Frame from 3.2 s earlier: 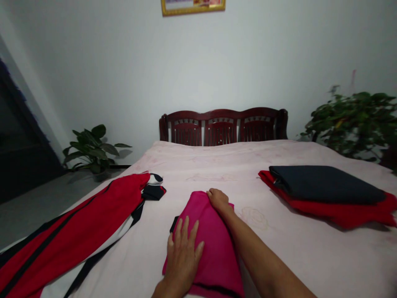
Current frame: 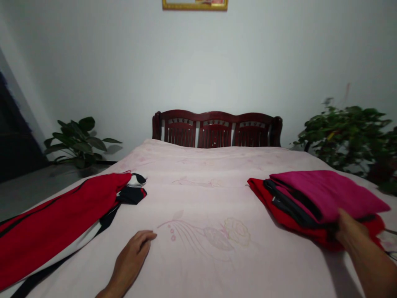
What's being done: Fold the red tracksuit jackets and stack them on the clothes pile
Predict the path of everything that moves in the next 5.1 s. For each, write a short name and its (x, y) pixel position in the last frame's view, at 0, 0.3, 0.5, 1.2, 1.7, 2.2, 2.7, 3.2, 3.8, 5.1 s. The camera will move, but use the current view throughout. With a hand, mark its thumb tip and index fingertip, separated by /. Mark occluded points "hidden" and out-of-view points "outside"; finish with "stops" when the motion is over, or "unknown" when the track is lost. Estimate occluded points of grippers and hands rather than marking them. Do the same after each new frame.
left hand: (148, 241)/(155, 237) (148, 241)/(156, 237) (147, 241)/(155, 237) (146, 244)/(155, 240) (146, 244)/(155, 241) (146, 244)/(156, 241) (146, 245)/(156, 241) (146, 244)/(156, 242) (146, 244)/(156, 241) (49, 210)/(39, 211)

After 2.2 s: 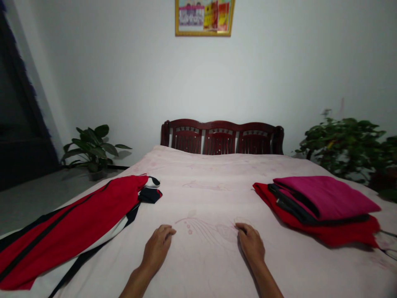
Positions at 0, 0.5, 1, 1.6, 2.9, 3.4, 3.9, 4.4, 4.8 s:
red, white and navy tracksuit jacket: (74, 227) (74, 227) (74, 227) (74, 227) (83, 221) (172, 240) (172, 242) (171, 243) (178, 243)
left hand: (168, 236)/(176, 234) (169, 236)/(176, 234) (169, 236)/(176, 234) (168, 236)/(176, 234) (91, 203)/(82, 204) (199, 284)/(208, 258) (198, 272)/(205, 255) (198, 274)/(205, 257) (193, 262)/(201, 252)
right hand: (242, 230)/(237, 224) (242, 230)/(236, 224) (242, 230)/(236, 225) (241, 230)/(236, 224) (241, 229)/(236, 224) (241, 230)/(235, 225) (241, 230)/(235, 225) (186, 229)/(189, 204) (205, 210)/(203, 206)

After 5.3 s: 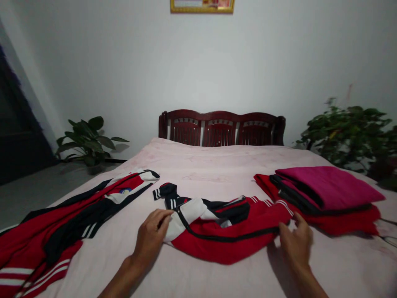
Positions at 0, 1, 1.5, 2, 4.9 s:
red, white and navy tracksuit jacket: (226, 232) (231, 232) (246, 242) (210, 199) (220, 235)
left hand: (171, 217)/(175, 213) (184, 215)/(188, 209) (191, 241)/(188, 250) unknown

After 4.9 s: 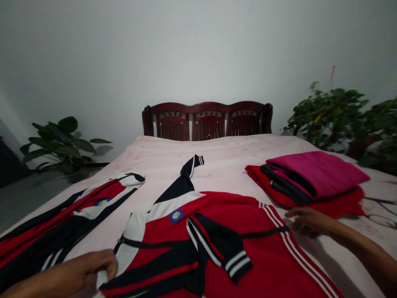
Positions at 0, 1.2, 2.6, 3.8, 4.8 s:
red, white and navy tracksuit jacket: (211, 244) (202, 221) (203, 230) (202, 232) (203, 217)
left hand: (96, 280)/(114, 276) (156, 224)/(159, 213) (137, 254)/(144, 251) (137, 251)/(144, 240) (133, 247)/(134, 241)
right hand: (284, 219)/(282, 220) (240, 202)/(238, 195) (214, 224)/(215, 212) (270, 267)/(269, 273) (173, 238)/(181, 238)

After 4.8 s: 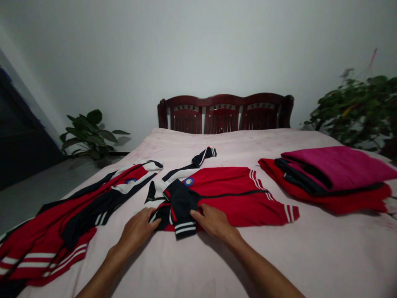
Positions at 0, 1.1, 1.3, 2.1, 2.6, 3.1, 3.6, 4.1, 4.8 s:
red, white and navy tracksuit jacket: (217, 199) (214, 203) (215, 203) (212, 202) (213, 201) (212, 215) (212, 211) (212, 207) (210, 208)
left hand: (160, 216)/(160, 213) (149, 225)/(155, 224) (166, 210)/(170, 207) (184, 197)/(184, 196) (155, 220)/(169, 215) (179, 235)/(188, 221) (180, 184)/(180, 183) (182, 175)/(181, 177) (191, 165)/(188, 168)
right hand: (192, 212)/(198, 214) (273, 208)/(273, 205) (275, 208)/(271, 202) (270, 199)/(274, 196) (267, 204)/(270, 210) (254, 213)/(250, 200) (249, 180)/(246, 178) (236, 171)/(238, 173) (226, 176)/(226, 172)

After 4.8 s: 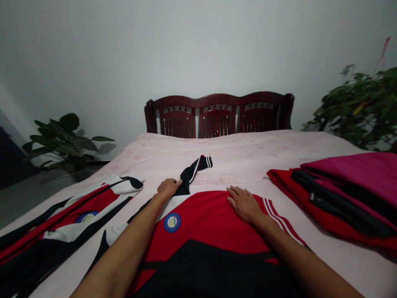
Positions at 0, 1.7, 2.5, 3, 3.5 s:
red, white and navy tracksuit jacket: (208, 248) (214, 249) (216, 257) (211, 258) (211, 253)
left hand: (180, 182)/(177, 185) (168, 189)/(173, 187) (171, 220)/(176, 221) (160, 204)/(163, 204) (170, 214)/(174, 209)

